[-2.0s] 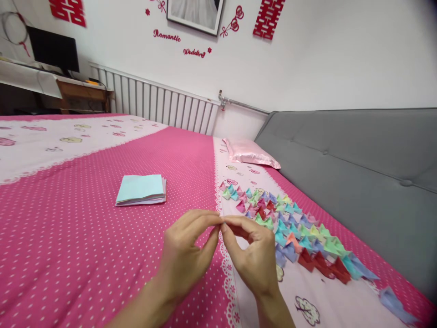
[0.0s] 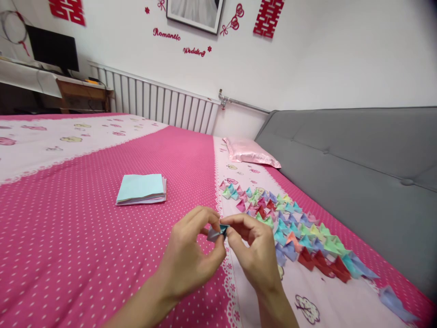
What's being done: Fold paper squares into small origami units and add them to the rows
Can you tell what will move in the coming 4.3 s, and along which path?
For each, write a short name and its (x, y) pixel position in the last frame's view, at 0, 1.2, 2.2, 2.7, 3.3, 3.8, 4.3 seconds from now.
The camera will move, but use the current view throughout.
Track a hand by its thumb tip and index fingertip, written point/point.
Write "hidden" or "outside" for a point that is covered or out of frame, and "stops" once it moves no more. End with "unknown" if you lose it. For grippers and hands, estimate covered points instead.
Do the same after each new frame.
light blue origami boat: (218, 232) (224, 226) (219, 221) (215, 220) (213, 221) (214, 225) (214, 226)
left hand: (218, 237)/(223, 236) (214, 234)/(220, 228) (217, 222)/(217, 214) (215, 218)/(212, 221) (212, 222)/(212, 223) (219, 221)/(217, 226) (217, 223)/(213, 227)
right hand: (227, 232)/(221, 225) (230, 226)/(225, 215) (222, 226)/(224, 233) (218, 232)/(225, 224) (218, 232)/(220, 221) (227, 233)/(213, 229) (224, 231)/(216, 230)

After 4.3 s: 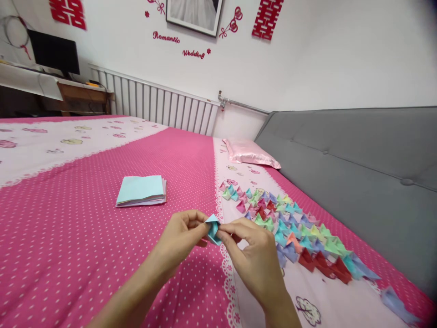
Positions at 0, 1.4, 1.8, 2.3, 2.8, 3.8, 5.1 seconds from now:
light blue origami boat: (213, 228) (215, 221) (216, 224) (212, 228) (216, 229) (215, 231) (227, 217)
left hand: (216, 225)/(213, 228) (212, 225)/(215, 227) (216, 228)/(218, 229) (216, 225)/(221, 224) (212, 218)/(220, 220) (212, 222)/(221, 228) (231, 240)/(228, 203)
right hand: (224, 232)/(215, 231) (220, 232)/(214, 229) (222, 229)/(216, 235) (222, 235)/(217, 245) (217, 234)/(211, 235) (214, 236)/(209, 238) (226, 217)/(224, 217)

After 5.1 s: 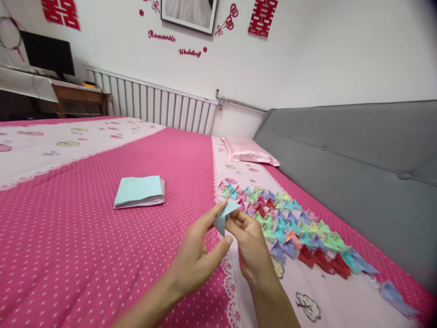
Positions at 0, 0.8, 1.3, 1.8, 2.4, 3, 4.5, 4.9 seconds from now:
light blue origami boat: (225, 216) (226, 215) (211, 220) (211, 231) (209, 237) (217, 220) (214, 224) (208, 222)
left hand: (228, 238)/(225, 202) (235, 249)/(222, 203) (203, 205)/(221, 209) (209, 209)/(227, 228) (209, 208)/(222, 235) (222, 219)/(219, 208) (216, 230)/(217, 215) (212, 226)/(213, 213)
right hand: (223, 216)/(221, 216) (221, 222)/(219, 213) (226, 223)/(218, 210) (230, 224)/(219, 214) (217, 238)/(205, 239) (220, 221)/(216, 222) (223, 228)/(216, 225) (219, 225)/(212, 225)

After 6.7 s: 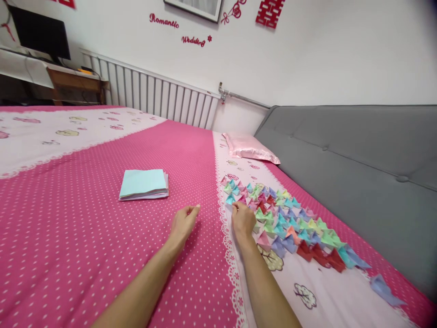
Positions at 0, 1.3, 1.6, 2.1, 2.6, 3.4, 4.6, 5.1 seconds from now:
light blue paper square: (143, 181) (143, 181) (143, 181) (148, 183) (148, 183) (177, 179) (215, 234) (214, 235)
left hand: (200, 206)/(200, 213) (175, 198)/(174, 197) (159, 190)/(149, 179) (159, 195)/(150, 187) (158, 192)/(156, 191) (180, 190)/(179, 182) (222, 245)/(223, 225) (217, 239)/(215, 220)
right hand: (237, 206)/(235, 204) (196, 221)/(195, 218) (196, 222)/(195, 218) (197, 222)/(196, 217) (197, 221)/(196, 217) (212, 215)/(208, 211) (215, 230)/(212, 214) (216, 227)/(214, 215)

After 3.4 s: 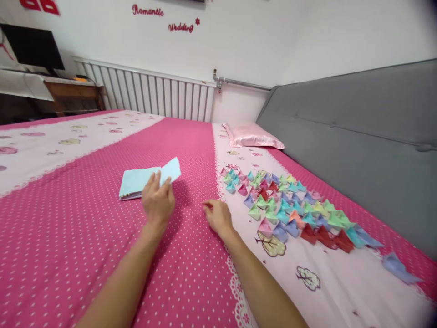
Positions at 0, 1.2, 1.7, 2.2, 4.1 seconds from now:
light blue paper square: (167, 174) (207, 225) (207, 226) (205, 230) (206, 214)
left hand: (170, 185)/(171, 177) (220, 234)/(220, 215) (213, 228)/(212, 211) (200, 213)/(191, 199) (196, 206)/(192, 198)
right hand: (207, 206)/(203, 203) (208, 221)/(206, 206) (210, 217)/(210, 206) (210, 221)/(217, 205) (232, 212)/(233, 201)

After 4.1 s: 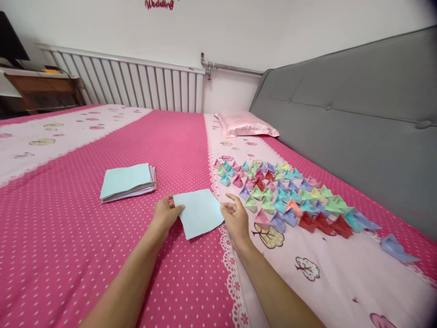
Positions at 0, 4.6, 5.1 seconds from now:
right hand: (226, 208)/(226, 196) (203, 220)/(205, 205) (202, 220)/(205, 205)

